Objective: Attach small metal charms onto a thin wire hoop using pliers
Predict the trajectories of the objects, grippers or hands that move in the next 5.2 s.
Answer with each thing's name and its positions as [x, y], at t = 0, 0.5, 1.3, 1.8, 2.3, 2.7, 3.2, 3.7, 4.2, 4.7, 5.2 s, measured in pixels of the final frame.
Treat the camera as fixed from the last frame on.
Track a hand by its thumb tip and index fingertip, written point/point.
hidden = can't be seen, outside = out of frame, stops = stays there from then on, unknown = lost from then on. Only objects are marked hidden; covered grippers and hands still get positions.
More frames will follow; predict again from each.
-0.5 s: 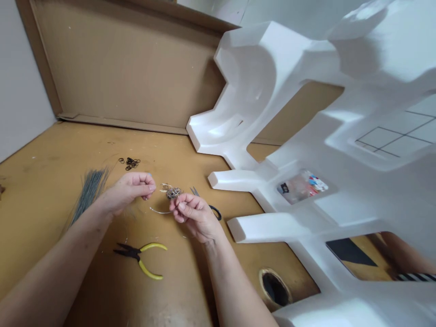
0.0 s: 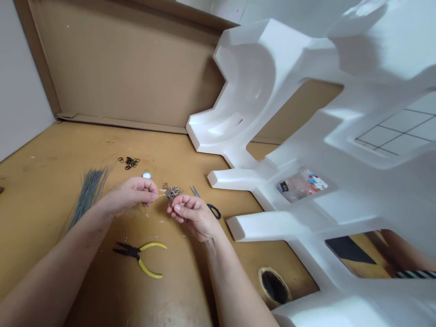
thin silver wire hoop: [161, 198] [166, 199] [167, 201] [165, 213] [164, 208] [162, 201] [164, 193] [164, 193] [164, 193] [165, 191] [171, 188]
left hand: [157, 198]/[154, 200] [162, 200]/[159, 201] [162, 201]/[160, 202] [163, 201]/[161, 202] [163, 195]/[158, 198] [161, 188]/[154, 192] [159, 176]/[159, 183] [162, 181]/[159, 185] [160, 183]/[156, 186] [160, 179]/[159, 183] [162, 183]/[160, 185]
right hand: [173, 205]/[174, 207] [174, 201]/[176, 204] [171, 202]/[173, 205] [169, 200]/[171, 203] [174, 193]/[170, 196] [172, 197]/[171, 201] [175, 195]/[173, 198] [174, 195]/[172, 198] [174, 194]/[172, 198] [175, 195]/[172, 197] [180, 191]/[177, 193]

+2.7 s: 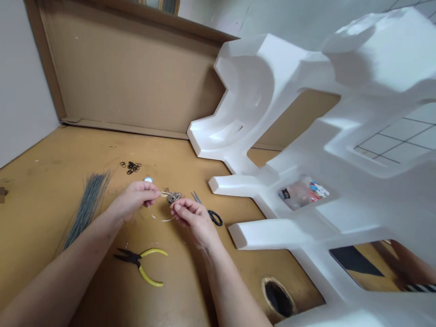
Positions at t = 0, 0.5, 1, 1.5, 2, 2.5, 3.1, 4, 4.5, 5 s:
thin silver wire hoop: [163, 207] [165, 198] [166, 199] [165, 198] [166, 196] [173, 193] [172, 193] [173, 197] [176, 194] [171, 193]
left hand: [162, 193]/[156, 197] [160, 181]/[160, 188] [163, 187]/[160, 190] [162, 188]/[158, 191] [162, 184]/[160, 188] [164, 189]/[161, 191] [165, 189]/[160, 191] [170, 195]/[167, 196] [169, 193]/[166, 196] [164, 190]/[157, 190]
right hand: [173, 203]/[172, 207] [176, 201]/[174, 203] [175, 201]/[173, 204] [175, 200]/[173, 203] [176, 200]/[173, 202] [181, 197]/[178, 199] [180, 198]/[178, 199] [168, 206]/[172, 205] [171, 206]/[174, 207] [183, 204]/[183, 206]

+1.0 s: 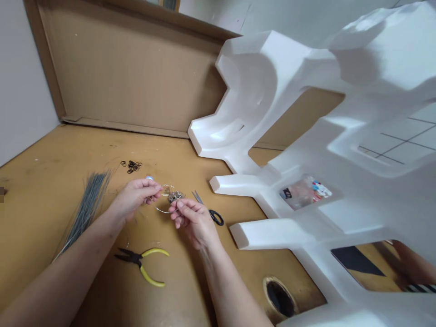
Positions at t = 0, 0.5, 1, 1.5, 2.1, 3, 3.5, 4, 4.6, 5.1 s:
thin silver wire hoop: [166, 199] [165, 199] [167, 197] [173, 194] [173, 193] [174, 197] [177, 194] [172, 193] [170, 199] [171, 191]
left hand: [164, 187]/[161, 190] [162, 189]/[158, 192] [162, 184]/[161, 188] [164, 189]/[162, 191] [165, 189]/[161, 191] [170, 195]/[168, 196] [170, 194]/[167, 196] [164, 190]/[158, 190] [162, 193]/[156, 192] [162, 189]/[158, 189]
right hand: [176, 201]/[173, 204] [176, 201]/[174, 204] [177, 201]/[174, 203] [182, 197]/[179, 199] [181, 198]/[179, 200] [169, 206]/[172, 205] [172, 207]/[175, 207] [183, 205]/[183, 206] [183, 204]/[185, 206] [182, 207]/[182, 197]

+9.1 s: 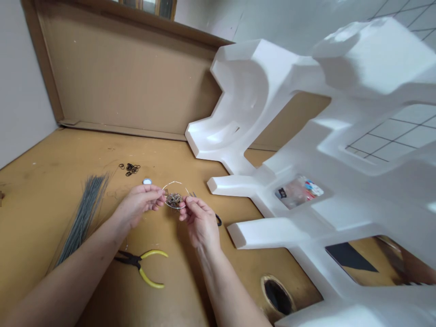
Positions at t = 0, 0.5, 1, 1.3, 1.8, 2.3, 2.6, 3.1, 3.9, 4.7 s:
thin silver wire hoop: [175, 195] [174, 196] [174, 196] [175, 197] [171, 201] [168, 202] [166, 202] [170, 199] [174, 196] [173, 196]
left hand: [164, 192]/[164, 193] [165, 193]/[162, 195] [169, 205]/[165, 203] [165, 199]/[162, 199] [164, 195]/[159, 199] [162, 194]/[157, 195] [161, 192]/[157, 194] [162, 190]/[162, 195] [169, 206]/[166, 206] [164, 199]/[162, 202]
right hand: [184, 195]/[184, 198] [184, 196]/[184, 199] [184, 196]/[184, 199] [185, 196]/[184, 199] [182, 198]/[181, 201] [178, 200]/[178, 202] [177, 201]/[177, 203] [180, 198]/[180, 200] [182, 198]/[183, 199] [183, 198]/[184, 199]

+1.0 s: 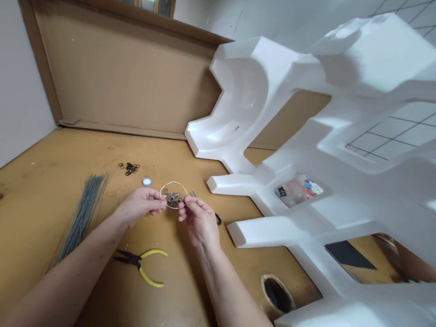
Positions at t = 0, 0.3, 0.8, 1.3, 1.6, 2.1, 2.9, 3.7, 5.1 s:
thin silver wire hoop: [174, 195] [174, 196] [171, 201] [168, 201] [166, 202] [170, 198] [173, 196] [173, 196] [169, 193]
left hand: [169, 205]/[165, 203] [165, 198]/[161, 199] [164, 195]/[159, 198] [162, 193]/[157, 194] [161, 192]/[156, 194] [161, 189]/[162, 195] [169, 205]/[166, 205] [164, 199]/[161, 202] [162, 192]/[159, 195]
right hand: [184, 195]/[184, 198] [185, 196]/[184, 199] [181, 197]/[181, 201] [178, 200]/[178, 201] [176, 201]/[176, 202] [180, 198]/[180, 200] [182, 197]/[183, 199] [183, 197]/[184, 199] [170, 204]/[170, 204]

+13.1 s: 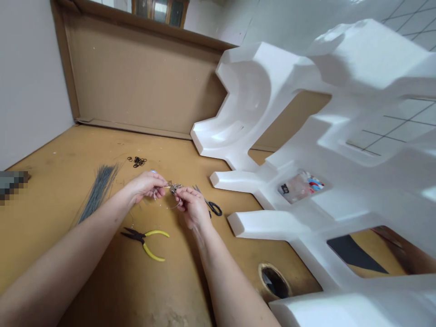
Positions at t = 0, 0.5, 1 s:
thin silver wire hoop: [167, 194] [160, 202] [155, 206]
left hand: [169, 184]/[165, 186] [160, 191]/[156, 192] [157, 195]/[154, 195]
right hand: [176, 191]/[178, 194] [168, 195]/[171, 197] [165, 190]/[165, 196]

